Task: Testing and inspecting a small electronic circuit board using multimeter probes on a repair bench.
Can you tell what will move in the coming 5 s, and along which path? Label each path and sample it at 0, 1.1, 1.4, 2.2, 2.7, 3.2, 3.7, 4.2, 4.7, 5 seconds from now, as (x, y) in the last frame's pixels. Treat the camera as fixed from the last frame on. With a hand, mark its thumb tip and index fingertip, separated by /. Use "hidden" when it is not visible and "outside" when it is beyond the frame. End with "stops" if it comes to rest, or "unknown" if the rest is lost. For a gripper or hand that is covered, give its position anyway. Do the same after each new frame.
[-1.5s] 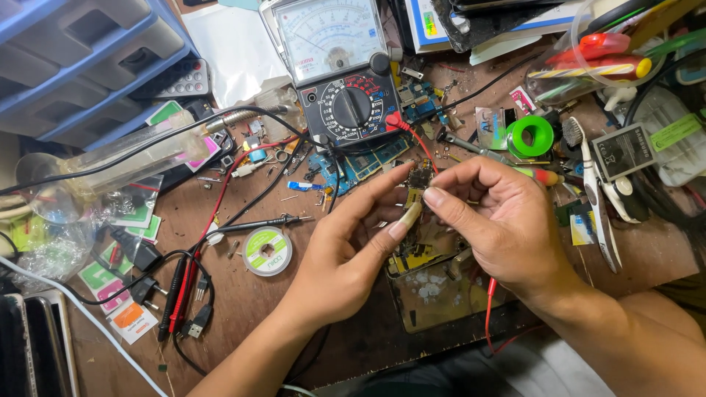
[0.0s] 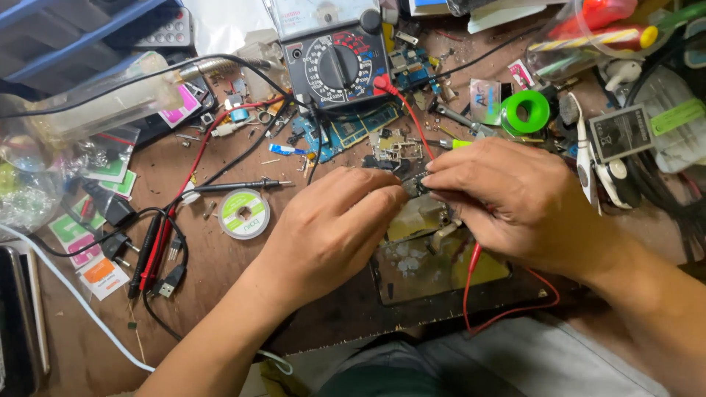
small narrow phone circuit board: (404, 190) (400, 201) stops
left hand: (394, 204)/(401, 199) (390, 222)/(403, 211) (389, 224)/(403, 215) (386, 225)/(410, 217) (389, 223)/(405, 211) (384, 224)/(407, 212) (385, 227)/(407, 212) (385, 222)/(407, 212) (378, 221)/(405, 210) (387, 224)/(403, 215)
right hand: (439, 190)/(428, 184) (425, 212)/(423, 199) (422, 213)/(415, 202) (416, 217)/(423, 206) (411, 207)/(422, 206) (418, 209)/(424, 203) (418, 206)/(427, 199) (441, 212)/(434, 202) (447, 237)/(443, 235) (445, 243)/(440, 237)

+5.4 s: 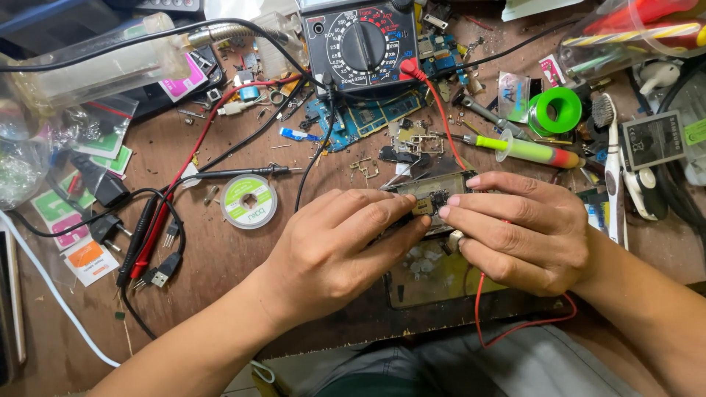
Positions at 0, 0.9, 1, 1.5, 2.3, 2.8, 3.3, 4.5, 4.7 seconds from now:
left hand: (414, 230)/(421, 223) (408, 230)/(423, 222) (404, 231)/(426, 222) (403, 233)/(424, 221) (395, 235)/(427, 221) (401, 223)/(422, 218) (399, 218)/(422, 216) (410, 231)/(422, 224) (411, 229)/(420, 223)
right hand: (465, 246)/(462, 243) (466, 260)/(458, 249) (470, 259)/(461, 250) (464, 257)/(460, 246) (464, 264)/(468, 252) (477, 242)/(481, 240) (469, 241)/(470, 235) (480, 281)/(472, 270) (477, 279)/(470, 268)

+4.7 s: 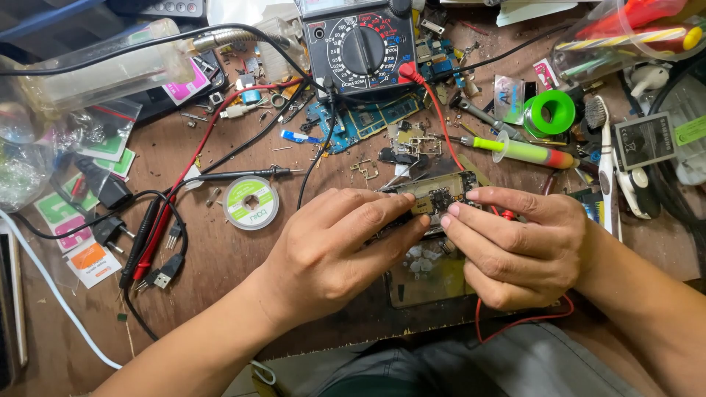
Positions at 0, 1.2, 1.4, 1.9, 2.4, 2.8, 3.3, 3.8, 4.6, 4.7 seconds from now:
small narrow phone circuit board: (418, 206) (395, 189) (396, 188) (395, 184) (397, 183) (396, 184) (402, 187) (413, 195) stops
left hand: (411, 226)/(420, 220) (394, 207)/(406, 198) (394, 212)/(407, 198) (393, 203)/(405, 191) (392, 203)/(405, 191) (393, 208)/(405, 194) (396, 208)/(411, 196) (408, 214)/(416, 203) stops
right hand: (476, 275)/(469, 264) (455, 228)/(456, 227) (455, 225)/(453, 222) (448, 221)/(456, 226) (443, 218)/(460, 225) (442, 219)/(460, 227) (465, 227)/(464, 223) (460, 217)/(461, 218) (437, 210)/(465, 216) (438, 209)/(464, 215)

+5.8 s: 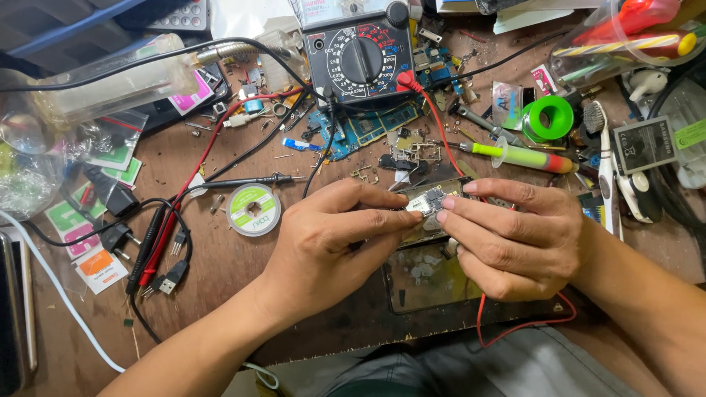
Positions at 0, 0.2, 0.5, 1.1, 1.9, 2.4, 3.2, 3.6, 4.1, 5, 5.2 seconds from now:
small narrow phone circuit board: (414, 206) (413, 206) (413, 206) (414, 207) (412, 206) (414, 207) (415, 210) (416, 210) (416, 211) (405, 182) (406, 173)
left hand: (405, 226)/(417, 217) (404, 224)/(417, 218) (404, 227)/(416, 218) (402, 225)/(416, 220) (403, 229)/(416, 225) (406, 227)/(416, 223) (408, 227)/(415, 227) (406, 229)/(415, 231) (404, 231)/(416, 229) (399, 205)/(405, 196) (405, 216)/(406, 189)
right hand: (463, 258)/(463, 254) (464, 258)/(463, 254) (461, 259)/(458, 255) (459, 256)/(461, 253) (456, 251)/(460, 253) (466, 256)/(469, 252) (474, 264)/(471, 252) (475, 267)/(472, 258) (462, 252)/(464, 246) (440, 166)/(479, 138) (436, 142)/(465, 116)

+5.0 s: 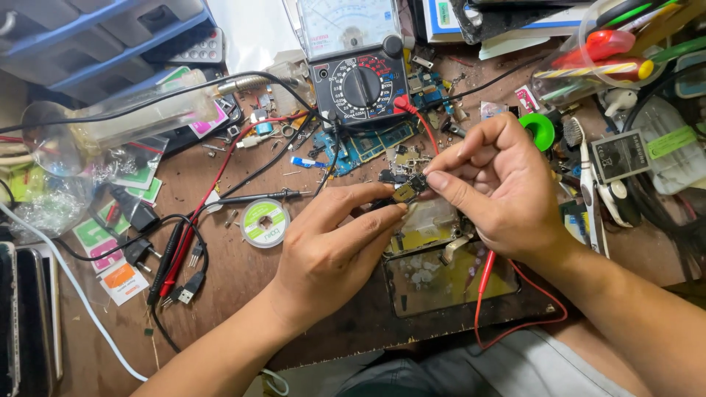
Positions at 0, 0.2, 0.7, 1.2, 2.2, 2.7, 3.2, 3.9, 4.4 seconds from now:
small narrow phone circuit board: (402, 194) (403, 186) (400, 175) (382, 155) (350, 89) (351, 94) (353, 96) (350, 103) (350, 104)
left hand: (397, 215)/(401, 207) (402, 225)/(403, 201) (384, 203)/(385, 151) (371, 167)/(379, 113) (335, 109)/(338, 70) (344, 118)/(346, 78) (342, 118)/(342, 80) (342, 125)/(344, 85) (342, 126)/(344, 87)
right hand: (432, 179)/(466, 154) (428, 158)/(453, 135) (414, 145)/(425, 104) (394, 109)/(413, 76) (367, 77)/(375, 56) (366, 82)/(387, 56) (367, 73)/(377, 52) (363, 85)/(364, 74) (367, 80)/(368, 77)

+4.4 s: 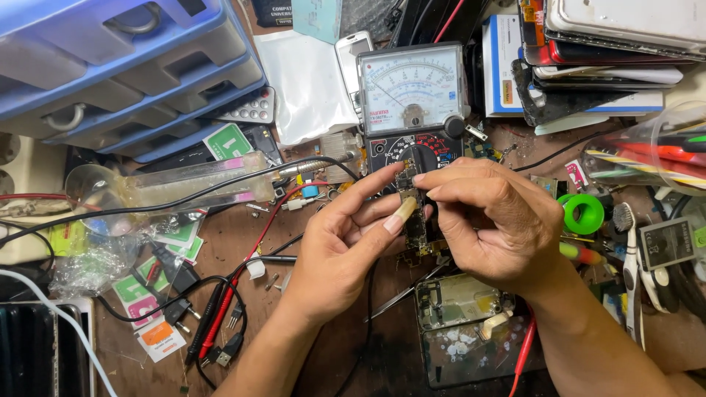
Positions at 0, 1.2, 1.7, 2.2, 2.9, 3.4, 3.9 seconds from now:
right hand: (436, 193)/(441, 195) (443, 188)/(456, 181) (440, 188)/(458, 177) (437, 194)/(456, 184) (439, 194)/(453, 187) (436, 197)/(449, 190) (432, 199)/(446, 192)

